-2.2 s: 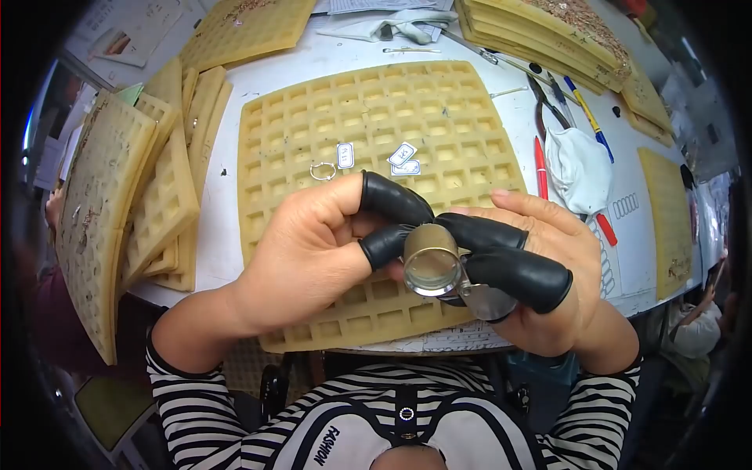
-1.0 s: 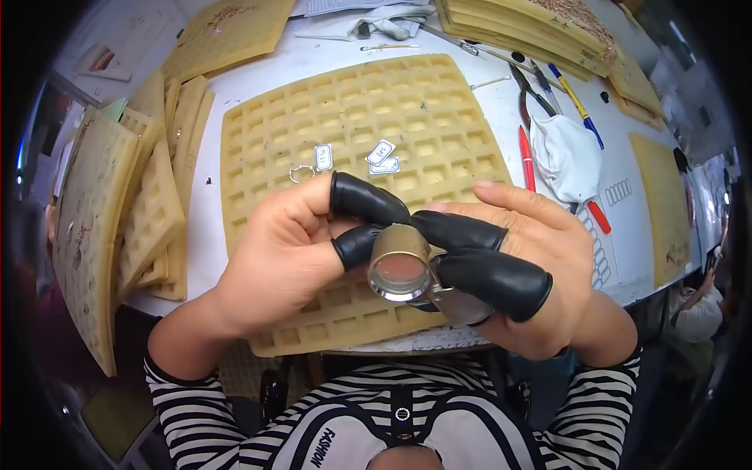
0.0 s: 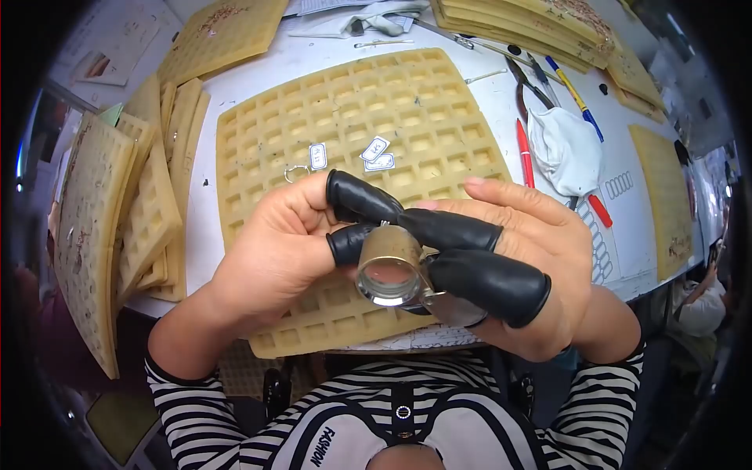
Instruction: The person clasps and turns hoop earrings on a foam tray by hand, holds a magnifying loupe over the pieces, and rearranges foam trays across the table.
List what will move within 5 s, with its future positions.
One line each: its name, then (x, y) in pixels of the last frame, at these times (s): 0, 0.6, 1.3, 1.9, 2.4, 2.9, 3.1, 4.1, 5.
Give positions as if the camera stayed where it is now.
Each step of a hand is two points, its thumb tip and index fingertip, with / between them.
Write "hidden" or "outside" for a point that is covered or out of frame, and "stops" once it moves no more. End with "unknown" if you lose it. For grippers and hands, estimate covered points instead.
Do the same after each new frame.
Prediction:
metal magnifying loupe: (405, 276) (403, 281) (552, 111) (555, 127) (558, 141) stops
silver hoop earring: (385, 223) (384, 227) (329, 139) (303, 134) (331, 183) (390, 223) (396, 218) (403, 221) (392, 212)
silver hoop earring: hidden hidden (435, 231) (435, 231) (399, 225) (407, 214) (408, 211) (414, 214) (404, 213)
left hand: (375, 231)/(388, 209) (375, 236)/(385, 211) (307, 151)/(332, 141) (305, 128)/(323, 112) (360, 214)/(370, 164) (379, 233)/(389, 207) (377, 233)/(387, 208) (374, 234)/(379, 213) (370, 223)/(376, 208)
right hand: (444, 286)/(447, 271) (429, 294)/(445, 272) (583, 134)/(578, 108) (509, 174)/(505, 153) (430, 246)/(419, 226) (432, 224)/(427, 204) (437, 222)/(423, 201) (438, 226)/(425, 205) (433, 224)/(417, 203)

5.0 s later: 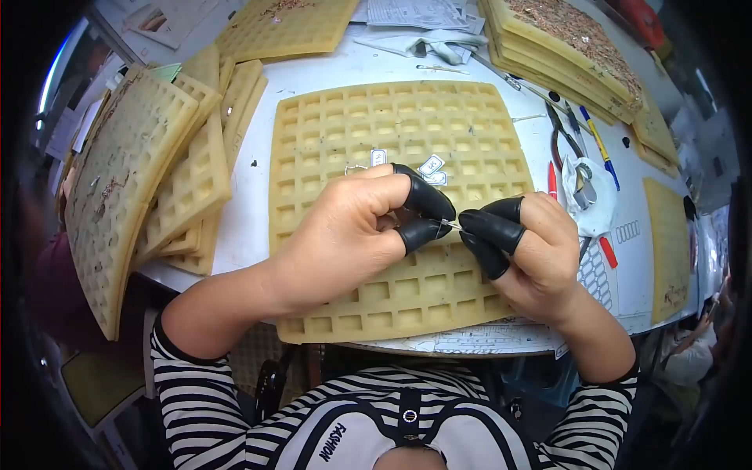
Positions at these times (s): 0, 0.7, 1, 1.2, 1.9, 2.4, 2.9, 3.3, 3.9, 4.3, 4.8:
silver hoop earring: (448, 224) hidden hidden hidden (452, 222) (453, 224) (452, 225) (452, 227) (388, 171) (382, 162) (416, 208)
silver hoop earring: (457, 227) (444, 255) (443, 241) (446, 240) (462, 224) (460, 228) (461, 227) (460, 228) (443, 230) (408, 245) (410, 225)
left hand: (427, 230)/(435, 218) (367, 229)/(375, 224) (410, 244)/(419, 232) (417, 247)/(428, 228) (428, 235)/(439, 215) (423, 235)/(437, 215) (422, 233)/(436, 217) (422, 232)/(437, 213) (374, 166)/(403, 149) (386, 168)/(403, 127) (382, 221)/(433, 104)
right hand: (479, 240)/(473, 219) (487, 274)/(473, 254) (473, 257)/(466, 234) (477, 251)/(472, 231) (480, 233)/(483, 220) (482, 238)/(481, 221) (482, 236)/(480, 218) (481, 237)/(479, 219) (480, 251)/(470, 233) (458, 287)/(464, 282) (454, 222)/(474, 223)

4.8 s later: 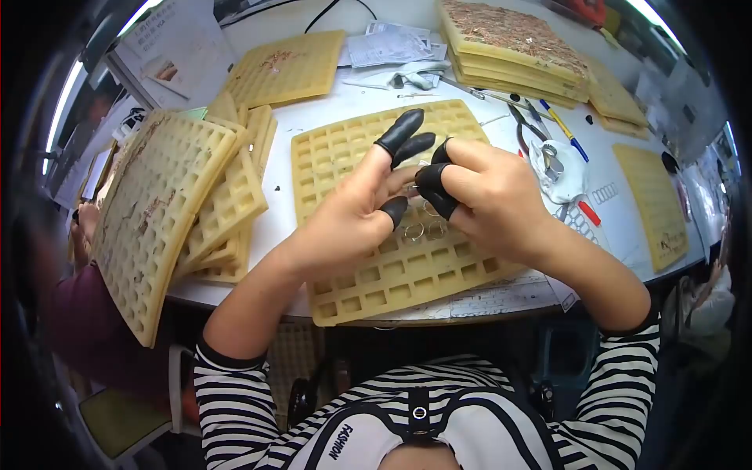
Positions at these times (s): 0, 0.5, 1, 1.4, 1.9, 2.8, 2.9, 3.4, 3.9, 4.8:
yellow foam tray of earrings: (612, 94) (612, 94) (612, 94) (612, 94) (607, 86) (612, 84) (616, 85) (654, 148) (620, 187) (610, 185)
left hand: (388, 206)/(409, 117) (356, 167)/(376, 122) (359, 120)/(373, 128) (413, 126)/(413, 105) (405, 130)/(404, 116) (411, 135)/(412, 121) (412, 136)/(413, 122) (417, 137)/(419, 119) (425, 137)/(428, 120) (434, 160)/(450, 146)
right hand: (440, 197)/(453, 191) (472, 216)/(476, 208) (633, 120)/(632, 114) (624, 104)/(622, 98) (630, 107)/(630, 104) (633, 102)/(629, 97) (642, 106)/(638, 99) (690, 206)/(687, 193) (667, 241)/(660, 225) (649, 247)/(653, 243)

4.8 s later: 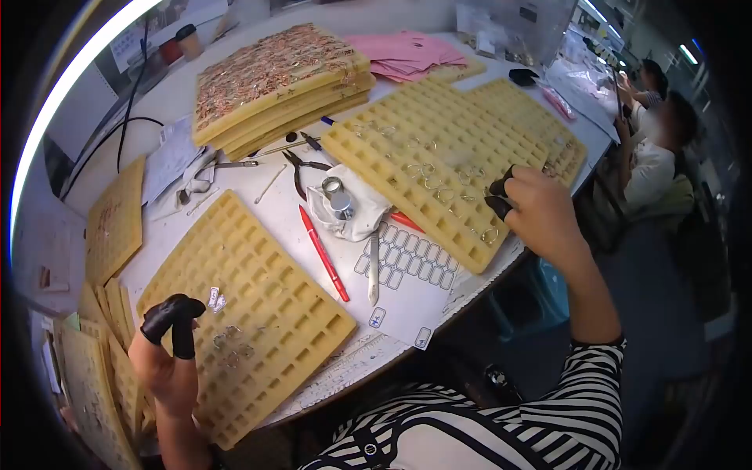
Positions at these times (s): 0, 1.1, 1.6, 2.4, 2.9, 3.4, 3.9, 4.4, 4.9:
silver hoop earring: (488, 192) (232, 319) (246, 321) (245, 308) (242, 309) (242, 310) (245, 312) (249, 310) (233, 322)
left hand: (183, 318)/(181, 305) (233, 335)/(227, 314) stops
right hand: (515, 207)/(517, 202) (260, 325)/(238, 316) (260, 318)/(241, 309) (267, 307)/(248, 298) (261, 312)/(249, 303) (262, 311)/(247, 304) (268, 313)/(247, 302) (267, 311)/(249, 303) (267, 320)/(250, 311)

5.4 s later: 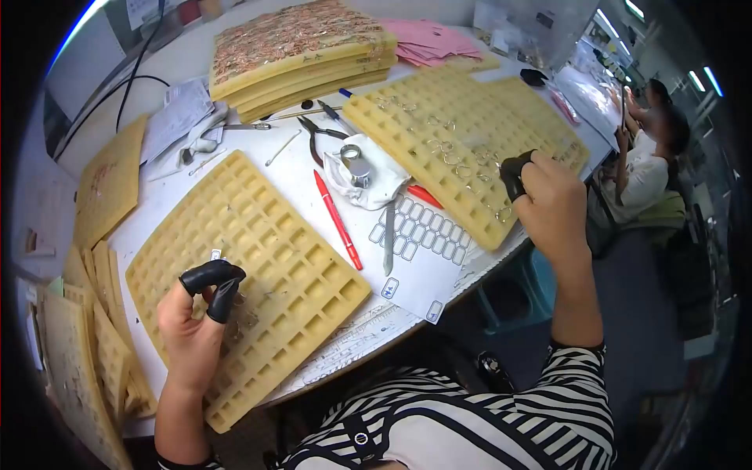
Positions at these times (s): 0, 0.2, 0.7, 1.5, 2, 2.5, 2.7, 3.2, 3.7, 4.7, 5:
metal magnifying loupe: (355, 163) (355, 163) (355, 163) (355, 163) (355, 163) (355, 163) (355, 163) (355, 163) (355, 163) (348, 161) (297, 173)
left hand: (230, 287)/(228, 273) (226, 287)/(225, 273) (228, 283)/(227, 270) (231, 290)/(230, 276) (246, 305)/(232, 274) (235, 305)/(233, 284) (239, 306)/(240, 291) (236, 297)/(231, 282) stops
right hand: (525, 191)/(532, 188) (531, 204)/(536, 202) (475, 150)/(471, 143) (444, 133)/(441, 124) (285, 279)/(266, 268) (283, 282)/(248, 271) (288, 279)/(250, 273) (273, 278)/(258, 268) (275, 278)/(257, 266) (378, 176)/(370, 163) (324, 191)/(310, 169)

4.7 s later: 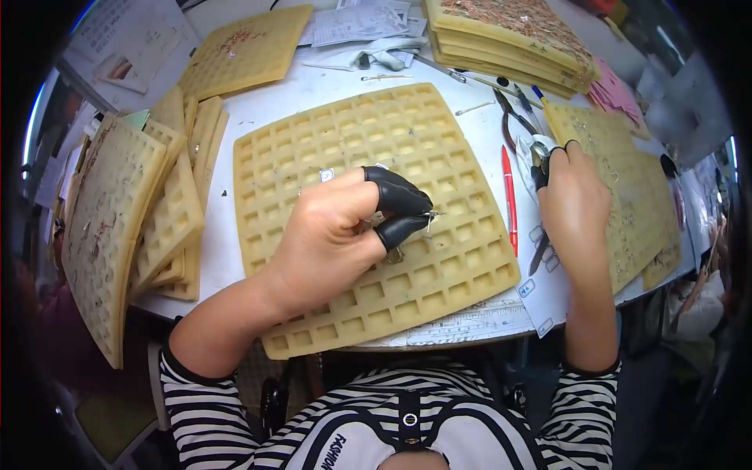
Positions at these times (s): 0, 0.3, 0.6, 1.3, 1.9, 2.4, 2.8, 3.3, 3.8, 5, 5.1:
metal magnifying loupe: (539, 157) (525, 144) (459, 250) (458, 249) (556, 151) (592, 192) stops
silver hoop earring: (429, 221) (428, 219) (425, 216) (420, 213) (415, 211) (412, 220) hidden hidden hidden hidden hidden
silver hoop earring: (436, 214) (436, 213) hidden hidden (428, 207) (432, 219) (500, 208) hidden hidden hidden hidden
right hand: (558, 186)/(558, 171) (539, 175)/(542, 150) (457, 261)/(475, 238) (462, 261)/(477, 241) (567, 178)/(568, 171) (479, 240)/(481, 232) (532, 238)/(550, 237) (616, 188)/(617, 186) (621, 182)/(624, 176) (634, 176)/(630, 168) (637, 176)/(633, 168)

